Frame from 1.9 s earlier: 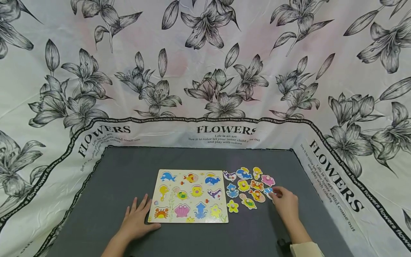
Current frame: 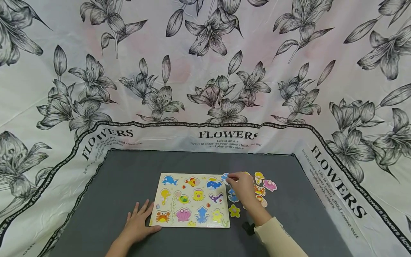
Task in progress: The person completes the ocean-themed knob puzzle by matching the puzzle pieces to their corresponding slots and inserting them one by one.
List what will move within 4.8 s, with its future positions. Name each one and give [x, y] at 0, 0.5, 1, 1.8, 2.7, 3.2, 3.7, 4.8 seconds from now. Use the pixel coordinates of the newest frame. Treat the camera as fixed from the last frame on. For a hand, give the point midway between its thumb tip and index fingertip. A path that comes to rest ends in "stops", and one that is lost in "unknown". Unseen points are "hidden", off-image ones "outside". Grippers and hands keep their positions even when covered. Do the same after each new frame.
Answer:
light blue whale puzzle piece: [226, 177] [212, 178] [201, 177] [177, 177] [168, 180] stops
right hand: [230, 177] [215, 178] [204, 176] [182, 175] [172, 176] [170, 176] [171, 177] [180, 169]

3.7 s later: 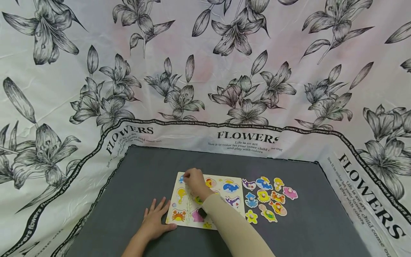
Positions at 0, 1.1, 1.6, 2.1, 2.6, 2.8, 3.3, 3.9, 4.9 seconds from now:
right hand: [187, 178] [198, 171] [214, 174] [223, 173] [237, 179] [242, 182] [258, 190] [275, 198] [279, 204]

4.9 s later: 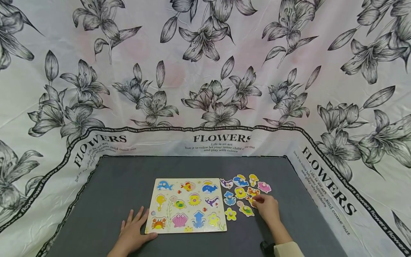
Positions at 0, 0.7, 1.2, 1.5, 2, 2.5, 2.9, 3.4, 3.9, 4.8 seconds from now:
orange and yellow fish puzzle piece: [254, 201] [240, 187] [222, 181] [213, 177] [200, 176] [190, 180] [185, 185] stops
right hand: [256, 199] [243, 186] [226, 180] [218, 177] [205, 175] [194, 178] [190, 181] [188, 183] [190, 184] [190, 180]

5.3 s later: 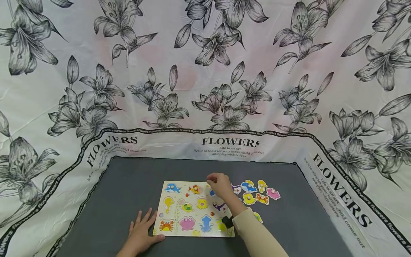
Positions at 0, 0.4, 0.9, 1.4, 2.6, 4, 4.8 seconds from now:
dark blue dolphin puzzle piece: [249, 187] [249, 187] [249, 187] [249, 187] [248, 184] [224, 183] [216, 191]
right hand: [211, 179] [219, 179] [232, 178] [246, 178] [251, 181] [227, 182] [219, 187]

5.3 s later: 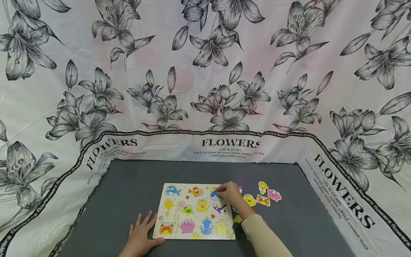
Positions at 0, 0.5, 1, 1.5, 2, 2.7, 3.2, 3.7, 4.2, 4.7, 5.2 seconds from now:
yellow seahorse puzzle piece: [263, 187] [263, 187] [263, 187] [263, 187] [262, 187] [262, 187] [262, 187] [254, 184] [244, 184] [236, 183] [222, 182]
right hand: [218, 191] [218, 192] [220, 186] [236, 181] [251, 180] [265, 183] [265, 185] [257, 182] [246, 181] [237, 181] [223, 180]

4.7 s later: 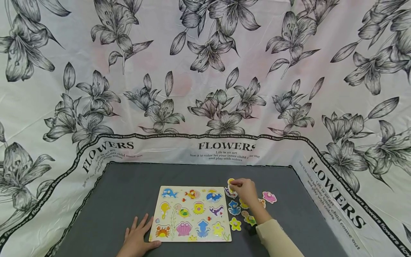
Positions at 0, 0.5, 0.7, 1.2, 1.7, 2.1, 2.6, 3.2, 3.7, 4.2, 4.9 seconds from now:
yellow seahorse puzzle piece: [232, 185] [218, 184] [214, 185] [206, 185] [193, 188] [182, 197] [170, 205] [165, 209] stops
right hand: [233, 184] [220, 183] [215, 183] [207, 185] [195, 187] [183, 195] [172, 203] [168, 206] [166, 208] [166, 210] [167, 203]

